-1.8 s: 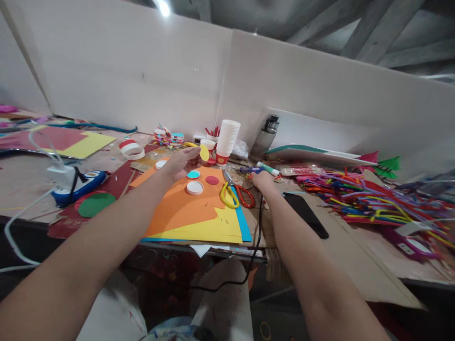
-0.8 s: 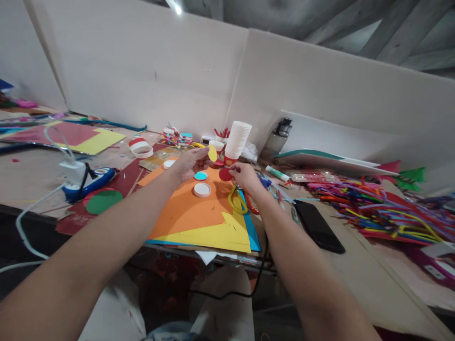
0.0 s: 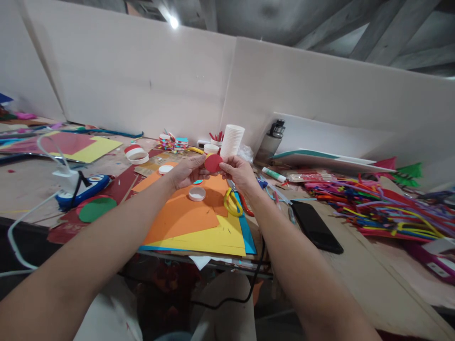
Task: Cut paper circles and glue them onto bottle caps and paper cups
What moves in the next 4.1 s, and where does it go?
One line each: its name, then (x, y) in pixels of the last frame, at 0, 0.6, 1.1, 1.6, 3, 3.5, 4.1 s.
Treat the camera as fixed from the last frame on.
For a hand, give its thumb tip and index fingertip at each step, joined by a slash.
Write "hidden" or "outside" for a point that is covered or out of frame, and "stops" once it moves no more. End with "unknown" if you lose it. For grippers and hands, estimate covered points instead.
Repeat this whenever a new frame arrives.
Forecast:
left hand: (208, 154)/(214, 160) (210, 155)/(216, 162) (214, 161)/(214, 163) (216, 163)/(216, 168) (221, 165)/(215, 174) (214, 158)/(209, 165) (215, 157)/(212, 167)

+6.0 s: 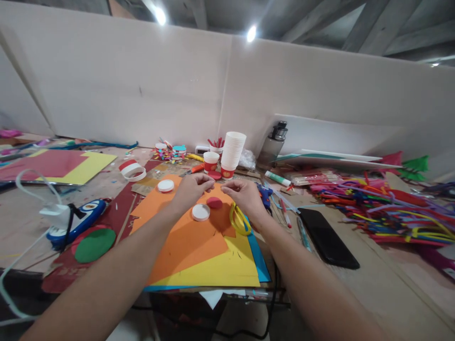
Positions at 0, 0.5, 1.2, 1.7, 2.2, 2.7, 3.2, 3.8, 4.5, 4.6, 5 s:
red paper circle: (214, 203) (217, 200) (221, 189) (216, 198) (212, 200) stops
cap with teal paper circle: hidden hidden hidden hidden hidden hidden hidden (197, 192) (198, 182) (200, 182) (202, 182)
left hand: (214, 181)/(213, 183) (210, 182)/(209, 185) (221, 187)/(219, 187) (214, 192)/(217, 190) (225, 186)/(220, 188) (225, 199)/(217, 200) (224, 187)/(223, 188) (196, 185)/(196, 180) (194, 179)/(196, 180) (197, 178)/(197, 177) (204, 181)/(199, 176)
right hand: (221, 189)/(220, 190) (215, 204)/(220, 196) (225, 181)/(224, 184) (227, 181)/(227, 192) (218, 186)/(221, 183) (217, 198)/(215, 186) (221, 186)/(217, 186) (221, 196)/(221, 192) (227, 192)/(226, 190) (225, 193)/(225, 191) (229, 191)/(228, 189)

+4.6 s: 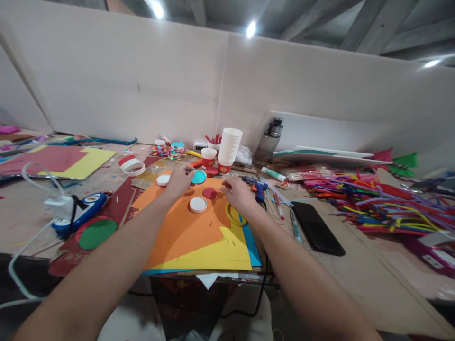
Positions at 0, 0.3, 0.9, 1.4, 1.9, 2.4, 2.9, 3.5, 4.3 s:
cap with teal paper circle: (198, 176) (199, 176) (199, 169) (197, 167) (193, 167) stops
yellow and red scissors: (235, 212) (235, 212) (235, 203) (235, 180) (228, 186) (219, 195) stops
left hand: (195, 173)/(195, 172) (202, 176)/(197, 171) (197, 168)/(198, 162) (198, 167)/(198, 162) (197, 165)/(195, 158) (198, 167)/(203, 158) stops
right hand: (222, 187)/(222, 185) (226, 185)/(225, 184) (235, 205)/(238, 198) (234, 188)/(236, 173) unknown

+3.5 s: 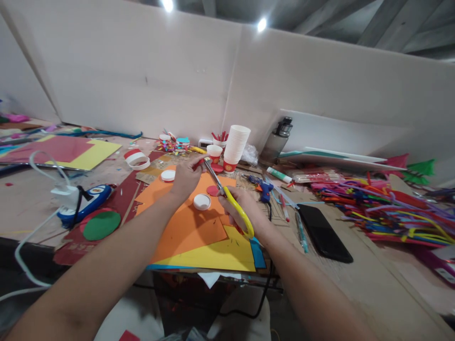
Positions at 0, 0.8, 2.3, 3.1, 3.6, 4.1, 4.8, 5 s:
left hand: (200, 167)/(211, 156) (201, 166)/(211, 154) (201, 166)/(212, 155) (201, 165)/(211, 154) (201, 166)/(212, 155) (202, 165)/(211, 155) (203, 161)/(209, 154) (205, 159)/(208, 154)

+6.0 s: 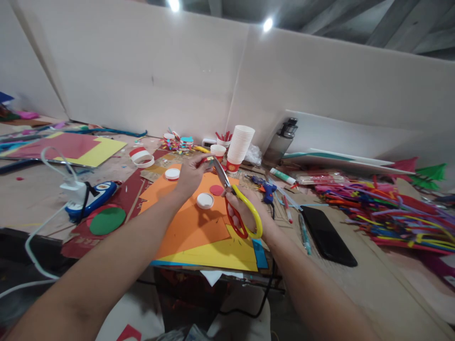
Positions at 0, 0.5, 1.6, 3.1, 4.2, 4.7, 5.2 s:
left hand: (212, 161)/(217, 155) (213, 161)/(217, 156) (212, 163)/(208, 162) (210, 163)/(209, 164) (209, 163)/(209, 167) (212, 164)/(206, 160) (208, 163)/(200, 156)
right hand: (224, 194)/(225, 199) (224, 194)/(227, 202) (238, 193)/(234, 179) (239, 193)/(232, 178) (238, 193)/(232, 181) (232, 191)/(230, 181) (239, 196)/(236, 184)

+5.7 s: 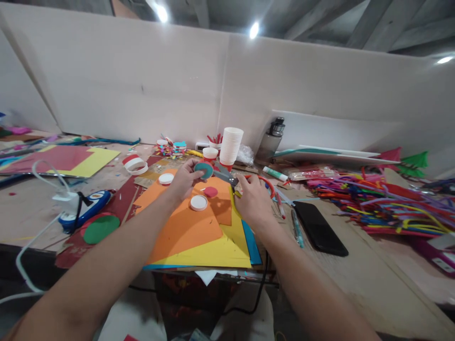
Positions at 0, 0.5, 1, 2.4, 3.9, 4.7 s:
cap with teal paper circle: (203, 171) (200, 167) stops
yellow and red scissors: (235, 183) (231, 188) (224, 194) stops
left hand: (207, 171)/(200, 165) (202, 167)/(194, 162) (200, 168)/(206, 156) stops
right hand: (237, 193)/(236, 177) (222, 195)/(221, 191) (216, 200)/(215, 202) (216, 201)/(212, 199) (220, 203)/(212, 200) (220, 198)/(217, 203)

